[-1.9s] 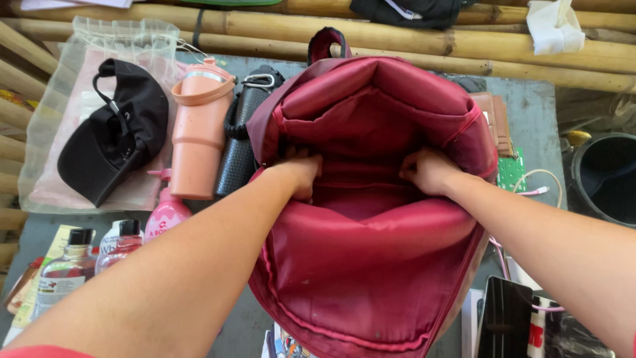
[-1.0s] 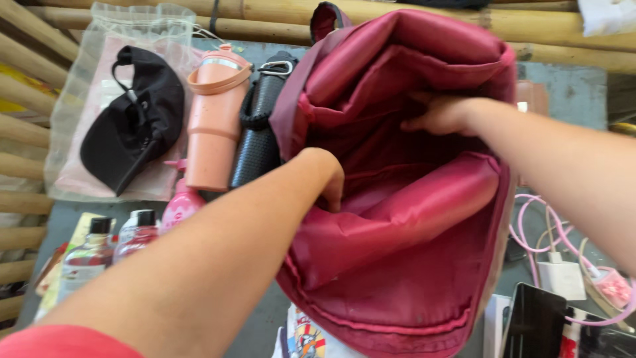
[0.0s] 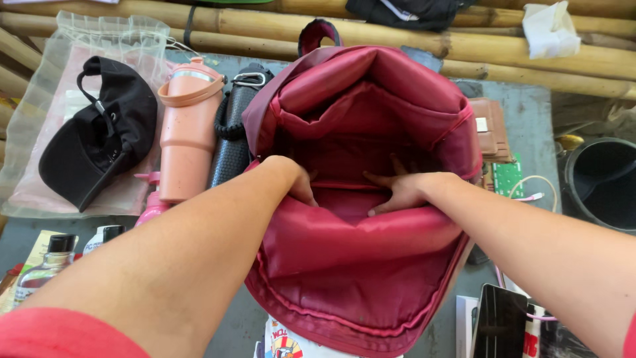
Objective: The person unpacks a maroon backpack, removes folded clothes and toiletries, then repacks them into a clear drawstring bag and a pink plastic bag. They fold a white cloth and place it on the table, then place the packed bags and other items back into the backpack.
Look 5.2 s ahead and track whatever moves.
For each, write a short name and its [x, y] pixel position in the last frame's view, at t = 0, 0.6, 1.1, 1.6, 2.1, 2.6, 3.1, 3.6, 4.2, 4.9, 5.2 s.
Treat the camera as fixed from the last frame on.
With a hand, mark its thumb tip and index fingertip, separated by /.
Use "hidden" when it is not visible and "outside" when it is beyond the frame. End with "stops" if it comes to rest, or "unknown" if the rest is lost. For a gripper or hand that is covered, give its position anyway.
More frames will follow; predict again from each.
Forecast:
maroon backpack: [360, 194] [362, 219] stops
white Tom and Jerry print garment: [293, 343] [293, 343] [293, 343] outside outside outside outside outside outside outside outside
left hand: [311, 212]/[315, 179] [210, 277]/[217, 256] outside outside outside outside outside outside outside outside outside
right hand: [375, 218]/[368, 175] [532, 272]/[517, 253] outside outside outside outside outside outside outside outside outside

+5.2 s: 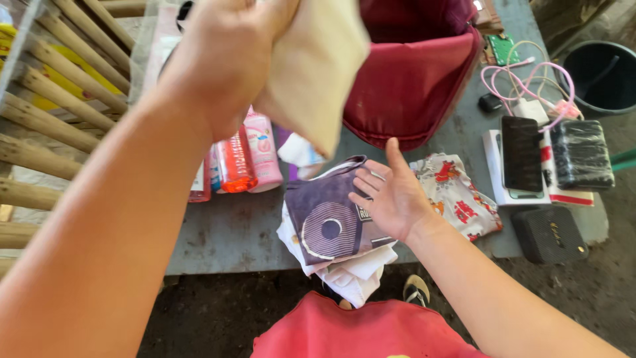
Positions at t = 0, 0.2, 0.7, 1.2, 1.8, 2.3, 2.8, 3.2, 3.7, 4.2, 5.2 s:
cream shirt with colorful print: [313, 75] [334, 80] [422, 145] [474, 195] [451, 205] [454, 181] [454, 181] [454, 181] [454, 181] [454, 181] hidden
purple printed shirt: [333, 217] [333, 217] [333, 217] [333, 217] [339, 191] [381, 129] [457, 167] [461, 215] [461, 207] [464, 208] [418, 239]
white bear-print garment: [348, 264] [348, 264] [348, 264] [348, 264] [348, 264] [348, 264] [348, 264] [348, 213] [338, 213] [346, 204] [464, 196]
left hand: [275, 1]/[283, 15] outside [401, 187]/[401, 171] [407, 241]/[406, 198] [356, 218]/[354, 206] [307, 74]/[328, 90] [455, 225]/[458, 198] [402, 236]/[411, 225] [375, 284]/[363, 215] [359, 230]/[355, 212] [418, 195]/[434, 185]
right hand: [396, 141]/[362, 164] [432, 138]/[359, 129] [443, 144]/[402, 145] [492, 193]/[484, 184] [442, 210]/[437, 220] [455, 138]/[392, 141] [467, 191]/[433, 184] [466, 224]/[471, 224] [435, 224]/[457, 190] [457, 217]/[453, 210] [443, 168]/[418, 165]

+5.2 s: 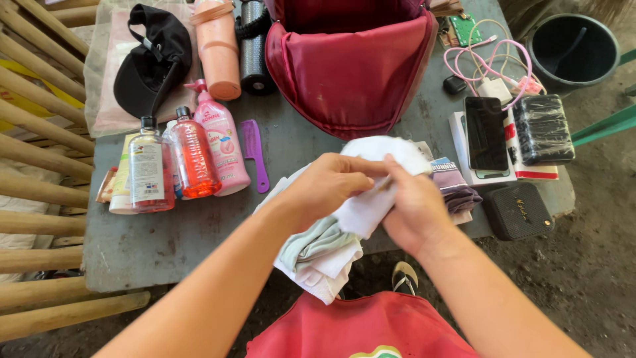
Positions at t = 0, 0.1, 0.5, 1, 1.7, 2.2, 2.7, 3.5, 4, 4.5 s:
white bear-print garment: [378, 179] [402, 160] [424, 185] [382, 240] stops
pale green shorts: [316, 242] [316, 242] [322, 204] [314, 220] [219, 124] [237, 61] [119, 22] [493, 197] [420, 170] [376, 202]
large thin white cloth: [323, 273] [323, 273] [323, 273] [323, 273] [323, 273] [323, 273] [323, 273] [323, 273] [303, 205] [298, 203]
left hand: [365, 180]/[383, 169] [355, 168]/[374, 156] [309, 228]/[301, 194] [327, 190]/[304, 163] [268, 69]/[275, 55] [266, 10]/[252, 14] [291, 127]/[202, 50] [397, 165]/[435, 144] [355, 223]/[343, 182] [317, 212]/[302, 209]
right hand: [388, 152]/[367, 151] [412, 149]/[397, 134] [441, 197]/[438, 191] [352, 191]/[355, 186] [310, 143]/[293, 96] [314, 7]/[303, 26] outside/[252, 11] [522, 242]/[518, 212] [439, 166]/[426, 167] [414, 189]/[413, 179]

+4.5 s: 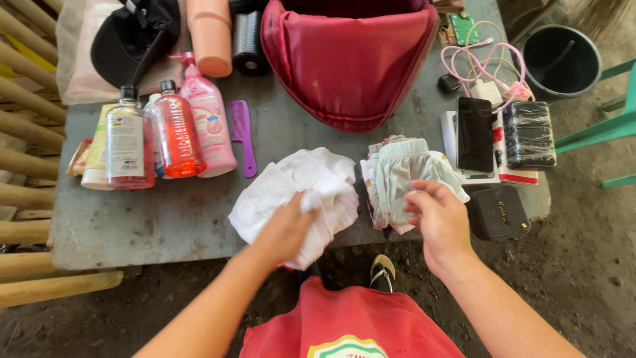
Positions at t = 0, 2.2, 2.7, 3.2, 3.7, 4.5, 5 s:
large thin white cloth: [295, 199] [140, 22] [214, 110] [260, 31] outside [278, 73] outside
left hand: [313, 210]/[298, 205] [127, 89]/[191, 77] [212, 75]/[237, 95] [156, 74]/[152, 56] outside outside outside
right hand: [413, 195]/[412, 185] [322, 140]/[311, 127] [279, 113]/[280, 126] outside outside outside outside

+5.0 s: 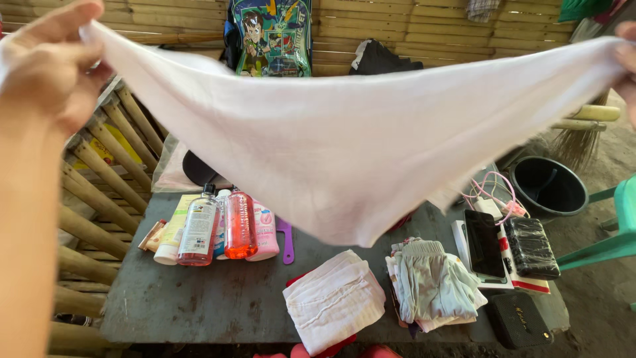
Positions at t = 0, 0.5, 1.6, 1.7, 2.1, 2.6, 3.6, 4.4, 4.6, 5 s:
large thin white cloth: [348, 144] [370, 127] [385, 149] [394, 129] [385, 144] [370, 152] [386, 169] [462, 232] [442, 272] [450, 267]
folded white and red cloth bundle: [334, 301] [334, 301] [334, 301] [334, 301] [334, 301] [334, 301] [334, 301] [334, 301] [334, 301] [360, 293]
left hand: [98, 36]/[100, 12] [99, 43]/[95, 30] [382, 138]/[363, 127] [383, 185]/[356, 170] [296, 122]/[284, 131] [333, 49]/[322, 67] [378, 47]/[393, 58] [439, 262]/[416, 237] [426, 311]/[404, 280] [339, 310]/[302, 308]
right hand: [588, 31]/[587, 20] [546, 85]/[544, 79] [403, 39]/[405, 34] [429, 13]/[432, 7] [529, 35]/[534, 28] [445, 55]/[447, 55] [463, 142]/[421, 139] [510, 265]/[511, 244] [475, 305]/[486, 268] [436, 305]/[429, 267]

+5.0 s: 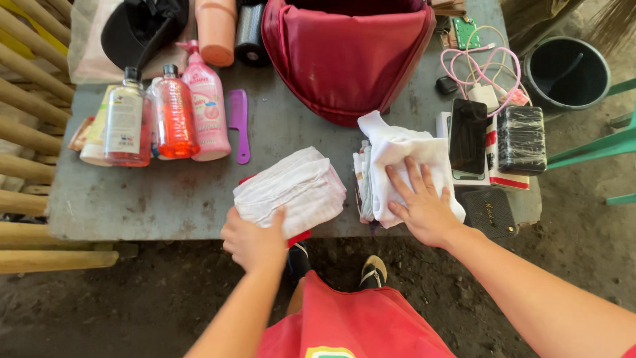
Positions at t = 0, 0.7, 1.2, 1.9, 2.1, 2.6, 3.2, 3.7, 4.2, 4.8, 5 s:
large thin white cloth: [409, 167] [371, 133] stops
folded white and red cloth bundle: [290, 194] [343, 143] [433, 173] [425, 174] [419, 174] [392, 156] stops
black baseball cap: [142, 30] [142, 30] [142, 30] [142, 30] [142, 30] [142, 30] outside [278, 144] [192, 96] stops
clear drawstring bag: [119, 42] [119, 42] [119, 42] [119, 42] [119, 42] [119, 42] [119, 42] [119, 42] [117, 17] outside [106, 2]
left hand: [287, 211]/[250, 209] [312, 157]/[314, 146] [398, 168]/[368, 164] [402, 182]/[384, 151] [400, 179]/[386, 144] [185, 74]/[187, 60] outside [230, 133]/[240, 132] [183, 73]/[169, 68] [160, 45]/[158, 43] [156, 74]/[159, 63]
right hand: [388, 205]/[387, 167] [393, 207]/[391, 174] [475, 193]/[488, 166] [401, 191]/[399, 154] [404, 186]/[402, 150] [387, 121]/[389, 117] [231, 62]/[237, 71] [329, 176]/[341, 192] [303, 152]/[320, 135] [165, 18]/[178, 31] [155, 22]/[167, 31]

